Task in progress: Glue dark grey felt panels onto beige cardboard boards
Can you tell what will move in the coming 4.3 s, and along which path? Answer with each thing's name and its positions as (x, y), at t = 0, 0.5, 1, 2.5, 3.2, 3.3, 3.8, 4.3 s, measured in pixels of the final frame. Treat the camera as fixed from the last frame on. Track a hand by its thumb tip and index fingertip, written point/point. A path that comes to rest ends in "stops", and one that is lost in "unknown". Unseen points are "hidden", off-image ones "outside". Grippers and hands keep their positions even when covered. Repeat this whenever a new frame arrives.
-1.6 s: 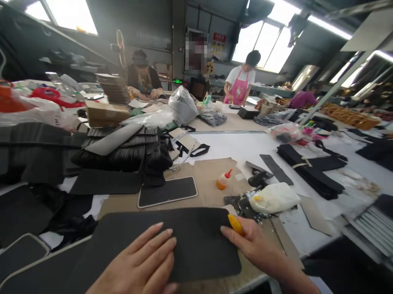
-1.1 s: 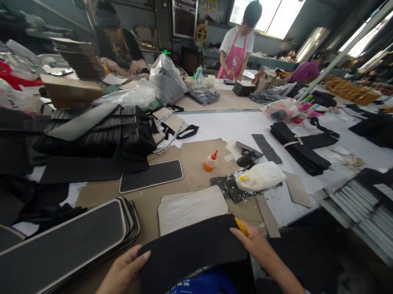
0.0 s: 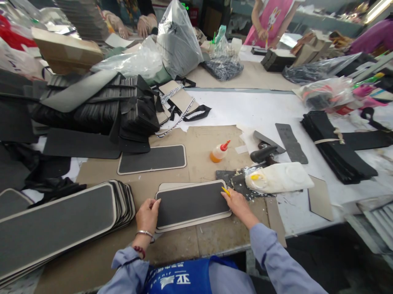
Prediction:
dark grey felt panel: (192, 203) (195, 202) (194, 203) (192, 204) (192, 204) (188, 205) (184, 208) (183, 208)
beige cardboard board: (193, 207) (193, 207) (193, 207) (191, 206) (190, 204) (187, 205) stops
left hand: (159, 200)/(158, 206) (160, 199)/(159, 206) (158, 201)/(156, 206) (165, 209)/(166, 210) (163, 211)/(164, 210) (159, 212)/(161, 212) (153, 216)/(155, 218) (154, 217)/(154, 218)
right hand: (224, 193)/(226, 195) (225, 192)/(226, 194) (223, 192)/(226, 194) (223, 193)/(225, 194) (225, 190)/(228, 193) (227, 193)/(229, 195) (219, 204)/(224, 205) (220, 204)/(223, 206)

